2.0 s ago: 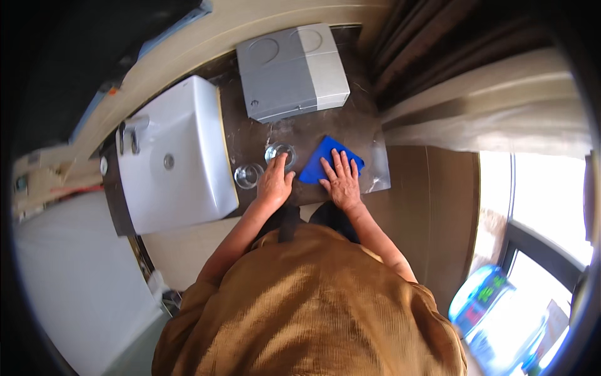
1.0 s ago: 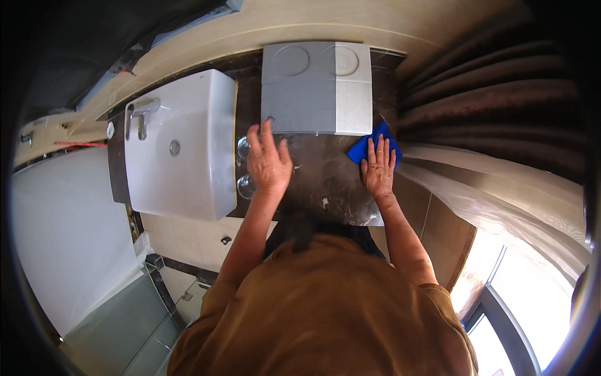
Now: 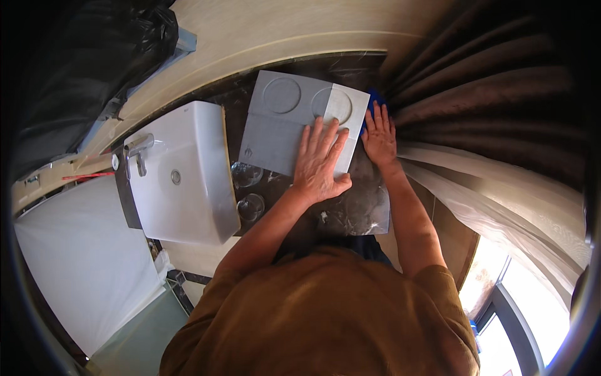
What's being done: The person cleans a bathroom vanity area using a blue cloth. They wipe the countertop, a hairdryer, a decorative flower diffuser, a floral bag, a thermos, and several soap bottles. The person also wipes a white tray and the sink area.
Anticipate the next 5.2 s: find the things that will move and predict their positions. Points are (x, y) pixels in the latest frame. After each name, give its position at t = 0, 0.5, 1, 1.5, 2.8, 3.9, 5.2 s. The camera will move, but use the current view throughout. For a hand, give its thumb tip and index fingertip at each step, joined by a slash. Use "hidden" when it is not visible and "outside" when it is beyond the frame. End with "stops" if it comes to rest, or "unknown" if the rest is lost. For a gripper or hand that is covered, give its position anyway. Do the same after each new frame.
blue cloth: (375, 105) (383, 158) (374, 146) (368, 139) (316, 120) (347, 181) (365, 158)
grey amenity box: (302, 127) (318, 145) (321, 157) (319, 155) (327, 158) stops
left hand: (344, 174)/(346, 130) (355, 201)/(361, 159) (353, 188)/(336, 149) (351, 196)/(336, 156) (329, 193)/(285, 160) (299, 179)/(266, 160) (319, 118)/(296, 99)
right hand: (363, 129)/(366, 107) (383, 168)/(384, 158) (361, 168)/(372, 143) (344, 160)/(351, 137) (301, 143)/(302, 112) (338, 210)/(331, 184) (356, 173)/(377, 149)

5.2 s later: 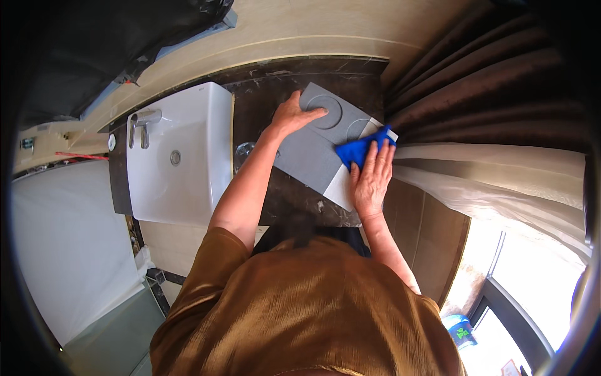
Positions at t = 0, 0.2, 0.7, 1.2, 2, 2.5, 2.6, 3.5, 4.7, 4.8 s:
blue cloth: (364, 149) (378, 142) (356, 180) (372, 130) (380, 124) (380, 179) (372, 190) (349, 171) (305, 168) (301, 169)
grey amenity box: (329, 144) (329, 145) (332, 137) (337, 140) (333, 140) (334, 154) (328, 159) (313, 167) (333, 198) (332, 197)
left hand: (324, 112)/(303, 95) (321, 109)/(306, 100) (369, 136)/(373, 108) (366, 139)/(368, 106) (326, 77)/(303, 72) (286, 123)/(273, 108) (279, 139)/(267, 121) (274, 151)/(263, 132) (270, 186)/(287, 167) (268, 182)/(284, 164)
right hand: (355, 164)/(376, 141) (368, 149)/(397, 137) (359, 186)/(371, 173) (387, 123)/(379, 116) (398, 120)/(390, 110) (366, 202)/(387, 169) (357, 215)/(375, 180) (346, 178)/(355, 144) (284, 184)/(291, 153) (280, 189)/(283, 160)

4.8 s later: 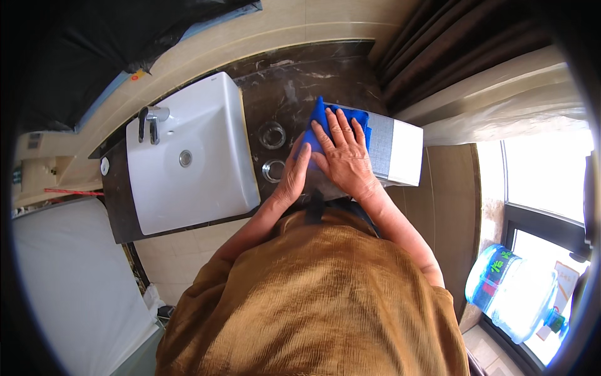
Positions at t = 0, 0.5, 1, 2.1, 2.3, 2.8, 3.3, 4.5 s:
blue cloth: (334, 127) (338, 136) (340, 129) (327, 133) (332, 112) (342, 120) (383, 135) (366, 127)
grey amenity box: (366, 147) (371, 142) (372, 145) (372, 141) (374, 135) (380, 143) (371, 133) (352, 116)
left hand: (305, 144)/(311, 133) (313, 137)/(299, 119) (329, 124)/(325, 112) (330, 125)/(331, 117) (345, 113)/(338, 99) (358, 145)/(363, 118) (369, 142)/(365, 118) (373, 124)/(359, 83)
right hand: (316, 151)/(316, 121) (358, 150)/(372, 120) (371, 146)/(381, 118) (371, 147)/(381, 120) (370, 141)/(381, 117) (380, 138)/(382, 117) (369, 153)/(369, 124) (366, 125)/(359, 112)

